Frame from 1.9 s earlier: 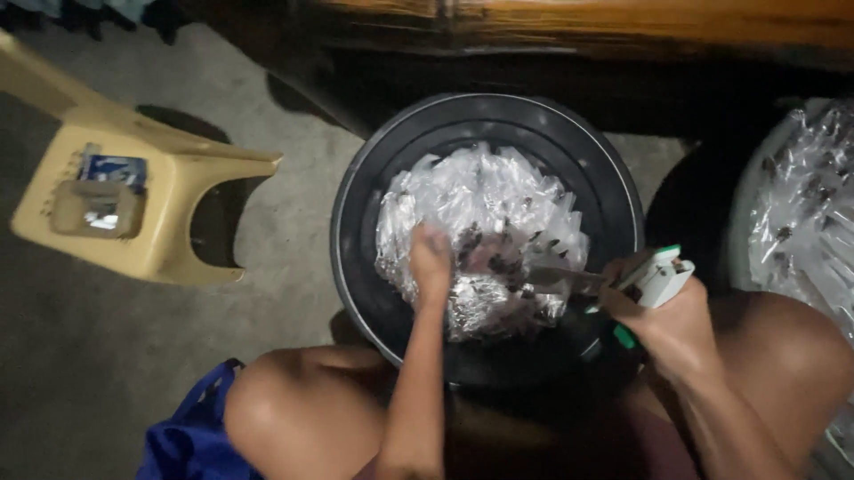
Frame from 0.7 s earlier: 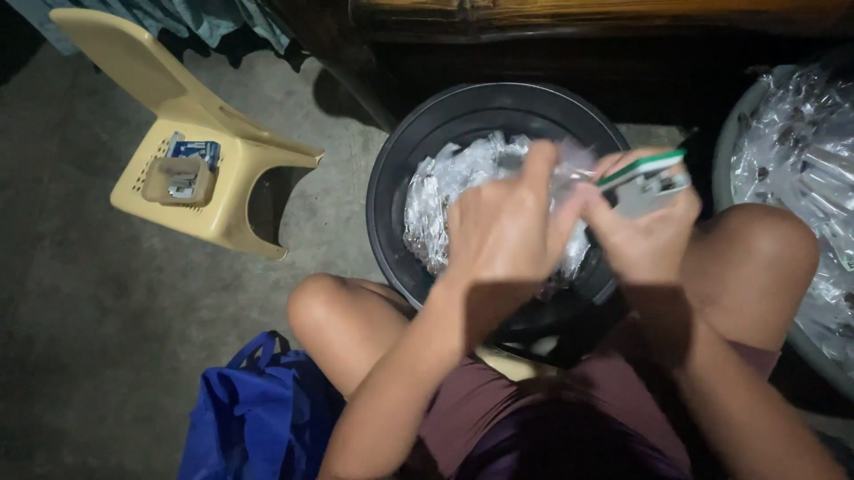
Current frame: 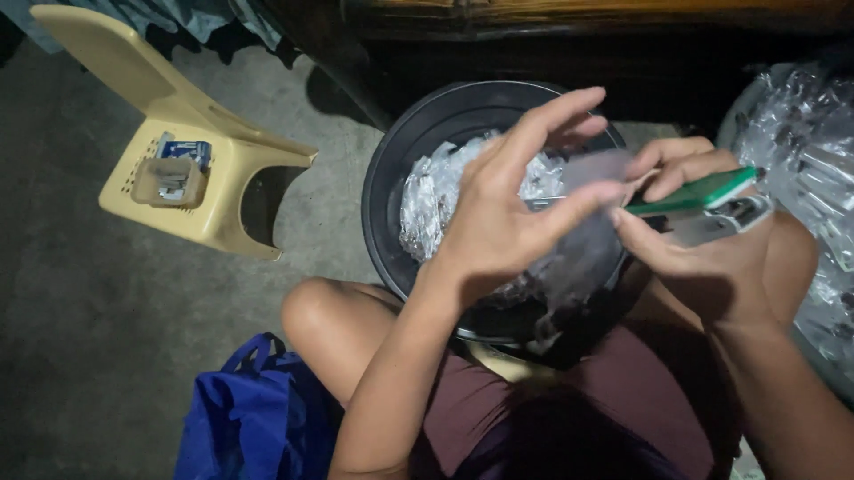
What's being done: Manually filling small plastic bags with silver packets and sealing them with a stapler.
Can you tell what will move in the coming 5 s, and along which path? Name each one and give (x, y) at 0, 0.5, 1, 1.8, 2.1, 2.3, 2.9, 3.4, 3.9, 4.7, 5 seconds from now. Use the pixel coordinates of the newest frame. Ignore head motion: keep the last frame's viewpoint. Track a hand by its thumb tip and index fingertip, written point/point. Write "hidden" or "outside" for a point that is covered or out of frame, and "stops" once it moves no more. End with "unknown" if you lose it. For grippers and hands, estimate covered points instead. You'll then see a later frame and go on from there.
green and white stapler: (701, 207) (707, 180) (689, 172) (661, 113) (655, 113) (651, 112) (633, 135) (637, 117) (624, 159) (597, 220) (581, 233)
small clear filled plastic bag: (584, 240) (594, 226) (577, 216) (571, 205) (584, 219) (574, 219) (563, 210) (585, 226) (562, 221) (547, 221) (540, 235)
pale green paper label: (560, 203) (607, 180) (565, 187) (564, 170) (571, 191) (563, 193) (559, 168) (556, 178) (553, 187) (537, 187) (524, 204)
left hand: (615, 191)/(597, 108) (586, 189)/(614, 183) (579, 190)/(561, 166) (570, 172)/(570, 173) (595, 191)/(589, 173) (591, 196)/(580, 174) (549, 173)/(557, 167) (578, 184)/(584, 184) (536, 181)/(539, 161) (520, 205)/(534, 210) (533, 203)/(533, 199)
right hand: (614, 209)/(659, 189) (619, 203)/(664, 169) (615, 186)/(650, 160) (659, 68)/(627, 113) (645, 64)/(637, 109) (639, 64)/(645, 117) (587, 147)/(602, 109) (630, 66)/(644, 117) (594, 171)/(590, 126) (601, 193)/(586, 204) (575, 212)/(569, 216)

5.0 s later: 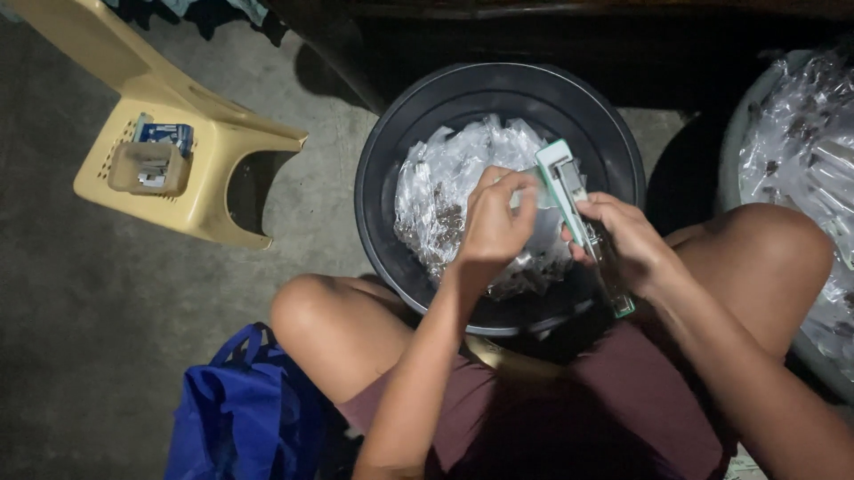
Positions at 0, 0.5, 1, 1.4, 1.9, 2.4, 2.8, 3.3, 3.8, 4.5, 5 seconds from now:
green and white stapler: (582, 224) (570, 228) (576, 235) (579, 247) (578, 258) (579, 233) (603, 198) (643, 159) (640, 119) (634, 124) (646, 120)
small clear filled plastic bag: (540, 227) (536, 235) (534, 242) (536, 249) (535, 255) (531, 242) (548, 240) (557, 240) (564, 218) (566, 221) (561, 212)
pale green paper label: (524, 193) (526, 196) (522, 203) (523, 209) (521, 216) (505, 207) (519, 205) (540, 212) (552, 178) (559, 191) (551, 187)
left hand: (534, 193)/(534, 189) (563, 186)/(539, 188) (559, 197)/(540, 194) (558, 204)/(541, 206) (568, 215)/(550, 221) (530, 194)/(525, 189) (550, 209)/(536, 178) (573, 213)/(566, 192) (545, 185)/(554, 164) (553, 198)/(550, 189) (542, 192)/(541, 196)
right hand: (577, 202)/(569, 206) (566, 222)/(557, 215) (564, 222)/(558, 220) (558, 227)/(553, 230) (563, 235)/(557, 241) (572, 249)/(567, 212) (624, 215)/(621, 161) (624, 150)/(631, 134) (650, 80)/(621, 111) (616, 78)/(635, 123) (653, 82)/(644, 103)

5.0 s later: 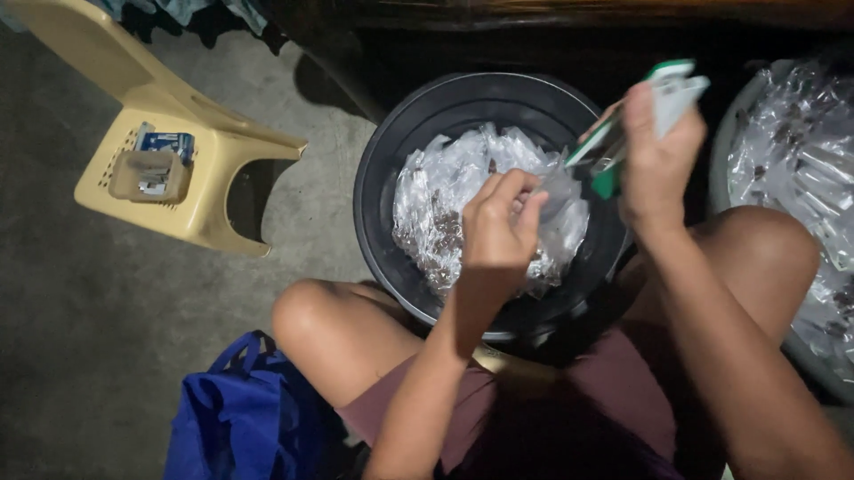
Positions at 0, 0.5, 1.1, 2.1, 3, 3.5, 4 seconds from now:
green and white stapler: (638, 124) (627, 130) (682, 158) (623, 197) (733, 190) hidden hidden
small clear filled plastic bag: (558, 213) (582, 215) (540, 224) (574, 232) (639, 244) (759, 143) hidden
pale green paper label: (547, 189) (572, 183) hidden hidden (651, 204) hidden hidden
left hand: (538, 194)/(538, 198) (568, 188)/(569, 194) (511, 184)/(508, 176) (554, 205)/(555, 173) (600, 230)/(652, 141) (543, 129)/(558, 102) (443, 15)/outside
right hand: (643, 88)/(636, 108) (616, 87)/(626, 127) (663, 118)/(668, 136) (611, 202)/(628, 181) (683, 207)/(704, 192) (817, 214)/(821, 185) outside

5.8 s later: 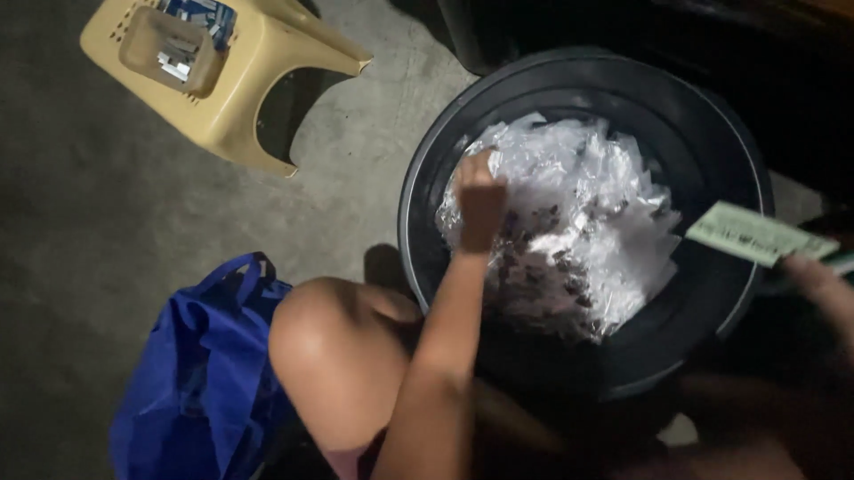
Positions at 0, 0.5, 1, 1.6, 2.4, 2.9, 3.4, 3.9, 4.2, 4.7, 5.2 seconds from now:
green and white stapler: (830, 267) (816, 276) (839, 330) outside outside outside outside outside (840, 313) outside outside
pale green paper label: (758, 236) (712, 254) (769, 312) outside outside outside (848, 445) (737, 333) (781, 311) outside outside
small clear filled plastic bag: hidden (525, 215) (815, 257) outside (761, 415) (789, 428) (770, 431) (721, 347) (755, 324) outside outside
left hand: (495, 177)/(493, 150) (507, 206)/(508, 208) (759, 299)/(695, 284) outside (805, 403)/(786, 352) (773, 369)/(777, 365) (808, 391)/(823, 391) (730, 323)/(737, 321) (753, 300)/(754, 297) outside outside
right hand: (789, 255)/(774, 240) (745, 264)/(801, 259) (777, 299)/(832, 321) outside outside outside outside (808, 342)/outside outside outside outside

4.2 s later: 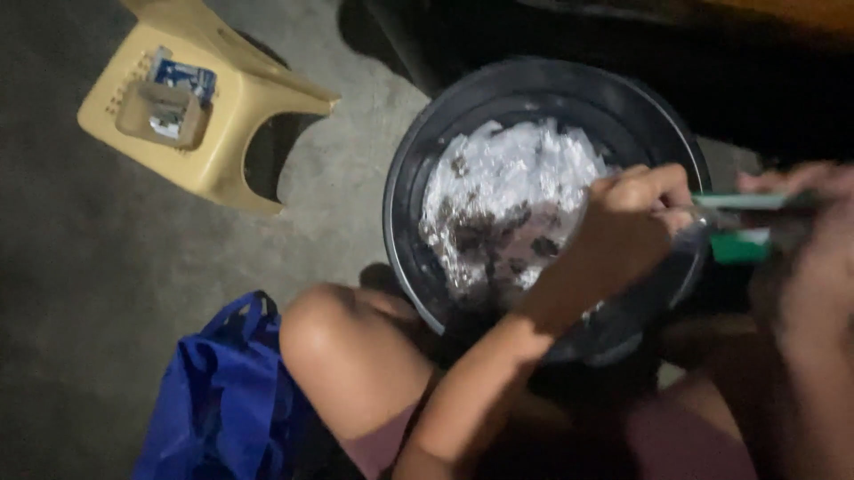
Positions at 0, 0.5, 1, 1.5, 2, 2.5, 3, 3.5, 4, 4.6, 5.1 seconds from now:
green and white stapler: (754, 220) (835, 201) (846, 200) outside (848, 211) outside outside outside (808, 193) (789, 215) (816, 209)
pale green paper label: (694, 216) (789, 180) (758, 208) (773, 250) (743, 267) (726, 261) (670, 216) (716, 242) (713, 258) (698, 256) (712, 261)
small clear filled plastic bag: (687, 240) (776, 193) (762, 231) (755, 282) (738, 302) (729, 296) (657, 261) (699, 280) (706, 295) (691, 296) (701, 283)
left hand: (680, 220)/(681, 218) (753, 186)/(749, 175) (776, 241)/(751, 196) (762, 249)/(772, 249) (755, 270)/(736, 279) (718, 261)/(722, 277) (657, 228)/(644, 214) (709, 254)/(703, 255) (736, 279)/(713, 256) (714, 261)/(682, 272) (755, 305)/(713, 234)
right hand: (848, 200)/(813, 193) outside/(821, 200) outside outside outside/(846, 201) outside outside outside (819, 137)/(812, 199) (810, 172)/(787, 210) (818, 157)/(809, 217)

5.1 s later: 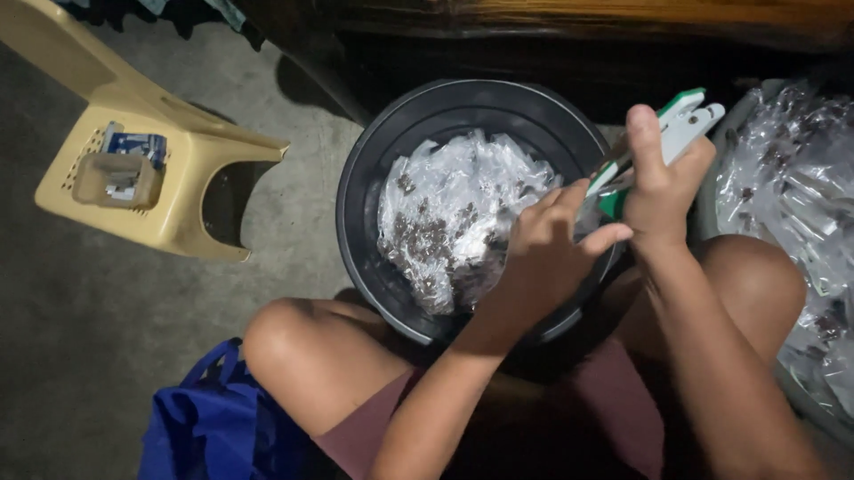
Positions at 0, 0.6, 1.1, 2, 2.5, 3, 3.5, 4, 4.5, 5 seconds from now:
green and white stapler: (654, 149) (663, 154) (643, 174) (694, 164) (631, 155) (632, 158) (635, 160) (680, 152) (663, 135) (773, 185)
pale green paper label: (590, 207) (588, 187) (562, 181) (540, 179) (564, 186) (586, 192) (580, 210) (542, 207) (580, 153) (732, 135)
small clear filled plastic bag: (587, 227) (586, 222) (565, 225) (542, 224) (561, 230) (580, 234) (580, 240) (546, 242) (569, 202) (698, 129)
left hand: (628, 234)/(586, 185) (592, 190)/(580, 156) (565, 175)/(564, 178) (537, 179)/(524, 183) (560, 189)/(559, 193) (570, 197)/(582, 213) (591, 221)/(580, 218) (525, 211)/(534, 217) (579, 160)/(570, 151) (536, 195)/(534, 203)
right hand: (641, 110)/(652, 157) (665, 119)/(656, 127) (600, 174)/(631, 149) (690, 137)/(699, 125) (645, 114)/(610, 138) (636, 113)/(640, 157) (633, 112)/(642, 157) (718, 98)/(699, 127) (603, 161)/(618, 138) (750, 131)/(766, 125)

